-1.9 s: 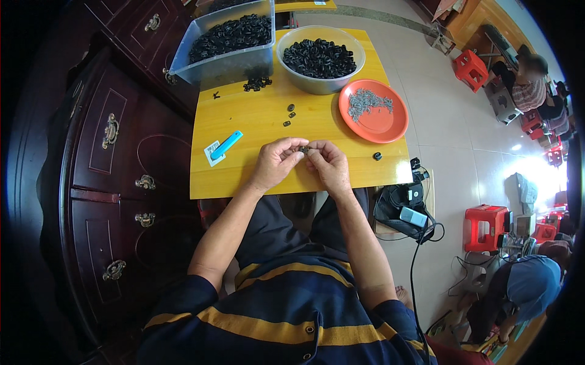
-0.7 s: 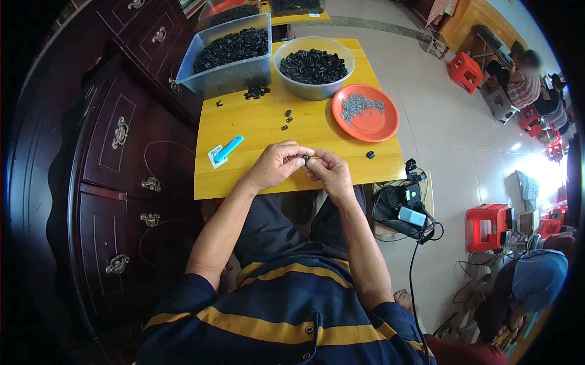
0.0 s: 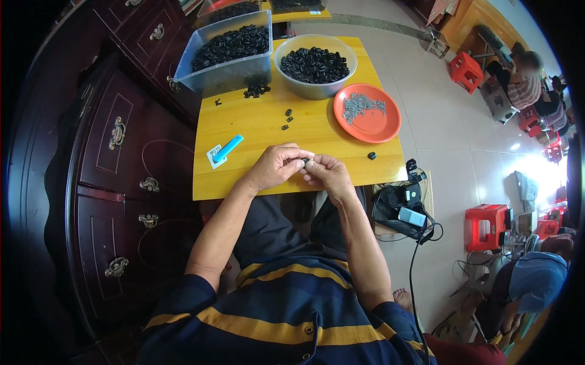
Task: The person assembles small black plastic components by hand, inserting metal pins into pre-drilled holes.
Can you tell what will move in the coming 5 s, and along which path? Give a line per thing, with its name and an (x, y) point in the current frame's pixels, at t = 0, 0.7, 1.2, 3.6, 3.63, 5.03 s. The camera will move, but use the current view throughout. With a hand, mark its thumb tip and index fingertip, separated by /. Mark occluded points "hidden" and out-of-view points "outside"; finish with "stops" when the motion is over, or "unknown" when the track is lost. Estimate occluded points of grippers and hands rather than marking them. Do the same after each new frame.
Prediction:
small black plastic clip: (304, 161) (307, 159) (309, 157) (379, 164) stops
left hand: (301, 164)/(311, 157) (307, 165)/(307, 153) (309, 162)/(311, 152) (277, 150)/(274, 147) (278, 148)/(275, 143) (284, 156)/(284, 156)
right hand: (307, 162)/(304, 163) (314, 157)/(310, 160) (316, 155)/(312, 160) (356, 122)/(363, 124) (356, 121)/(363, 124) (292, 150)/(295, 146)

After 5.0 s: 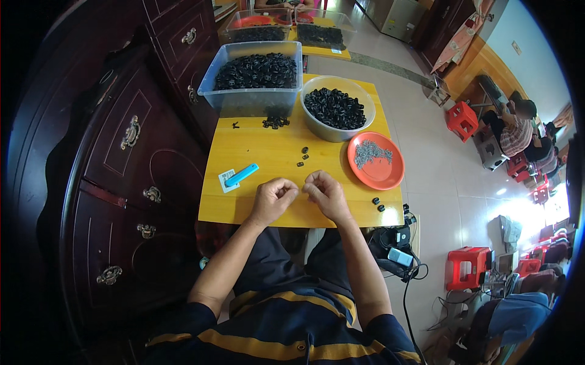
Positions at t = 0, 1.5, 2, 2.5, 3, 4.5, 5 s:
black oval plastic piece: (300, 164) (315, 188) (314, 189) (314, 188) (316, 187) (322, 189) (318, 192)
black oval plastic piece: (304, 150) (304, 150) (304, 150) (304, 150) (304, 150) (304, 184) (309, 186)
left hand: (296, 192)/(296, 191) (307, 186)/(307, 188) (307, 187)/(306, 188) (309, 187)/(308, 188) (303, 173)/(304, 167) (302, 183)/(303, 181) (307, 192)/(310, 184)
right hand: (305, 187)/(307, 184) (318, 189)/(319, 184) (316, 191)/(319, 189) (316, 190)/(319, 190) (318, 188)/(319, 185) stops

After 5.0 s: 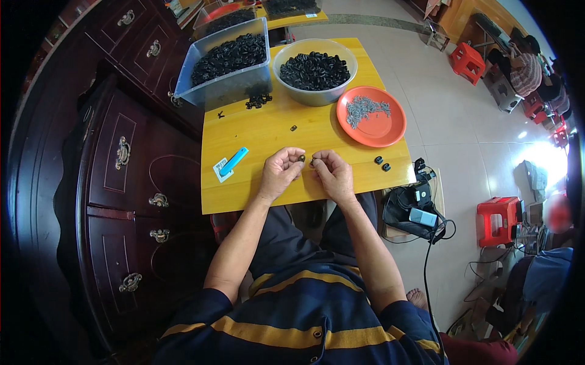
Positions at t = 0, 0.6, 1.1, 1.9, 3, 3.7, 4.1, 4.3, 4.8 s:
black oval plastic piece: (313, 162) (312, 162) (312, 163) (316, 166) (325, 163) (337, 169) (345, 167) stops
black oval plastic piece: (301, 158) (304, 158) (307, 160) (313, 163) (327, 164) (339, 169) (347, 168) stops
left hand: (302, 164)/(303, 155) (305, 163)/(305, 153) (306, 164)/(308, 155) (311, 169)/(314, 158) (329, 173)/(330, 153) (340, 174)/(343, 160) (347, 172)/(351, 159) stops
right hand: (316, 160)/(315, 158) (316, 161)/(314, 159) (315, 161)/(313, 160) (320, 165)/(317, 165) (331, 161)/(325, 163) (346, 164)/(342, 168) (353, 163)/(347, 168) (356, 162)/(348, 165) (356, 160)/(352, 158)

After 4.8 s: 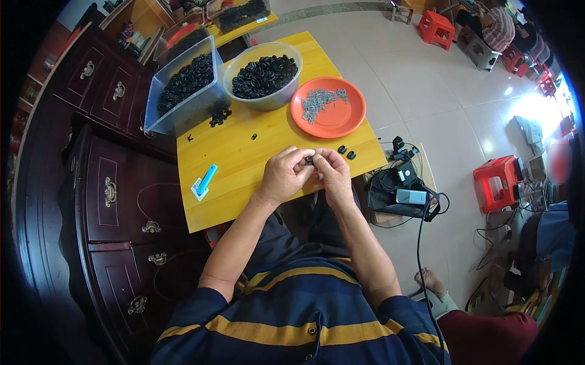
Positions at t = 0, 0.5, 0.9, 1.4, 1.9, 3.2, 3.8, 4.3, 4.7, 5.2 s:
left hand: (310, 166)/(312, 153) (308, 163)/(308, 149) (310, 163)/(308, 151) (310, 171)/(309, 151) (307, 171)/(309, 159) (352, 183)/(355, 153) (354, 216)/(366, 197) (347, 218)/(330, 210) (286, 183)/(265, 182) (202, 59)/(198, 61)
right hand: (318, 154)/(315, 153) (317, 156)/(317, 156) (318, 155)/(318, 156) (317, 158)/(317, 157) (315, 161)/(314, 162) (366, 187)/(359, 184) (362, 186)/(353, 185) (358, 172)/(314, 175) (305, 159)/(274, 164) (275, 174)/(274, 174)

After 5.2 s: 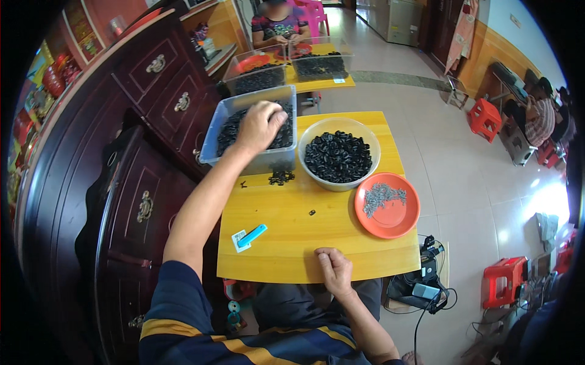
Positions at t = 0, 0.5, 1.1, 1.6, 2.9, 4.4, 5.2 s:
handful of black plastic pieces: hidden hidden hidden hidden (348, 143) (319, 232) (319, 235)
left hand: (289, 117)/(282, 114) (349, 153)/(329, 133) (364, 170)/(352, 137) (367, 165)/(361, 139) (356, 146)/(346, 146) (299, 210)/(311, 203) (293, 206)/(305, 201)
right hand: (323, 254)/(321, 252) (320, 258)/(318, 255) (319, 258)/(317, 256) (318, 258)/(317, 256) (319, 258)/(318, 255) (347, 217)/(345, 204) (349, 243)/(347, 234)

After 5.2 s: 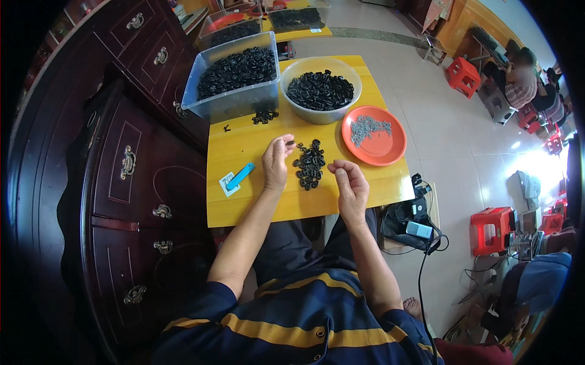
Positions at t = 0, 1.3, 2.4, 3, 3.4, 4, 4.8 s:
left hand: (279, 141)/(290, 137) (295, 176)/(303, 170) (309, 183)/(312, 170) (309, 214)/(307, 198) (307, 218)/(308, 214) (342, 179)/(342, 176) (366, 139)/(364, 137)
right hand: (341, 169)/(338, 161) (310, 198)/(310, 179) (331, 187)/(335, 168) (321, 185)/(321, 174) (326, 192)/(326, 183) (345, 181)/(343, 181) (340, 183)/(340, 178)

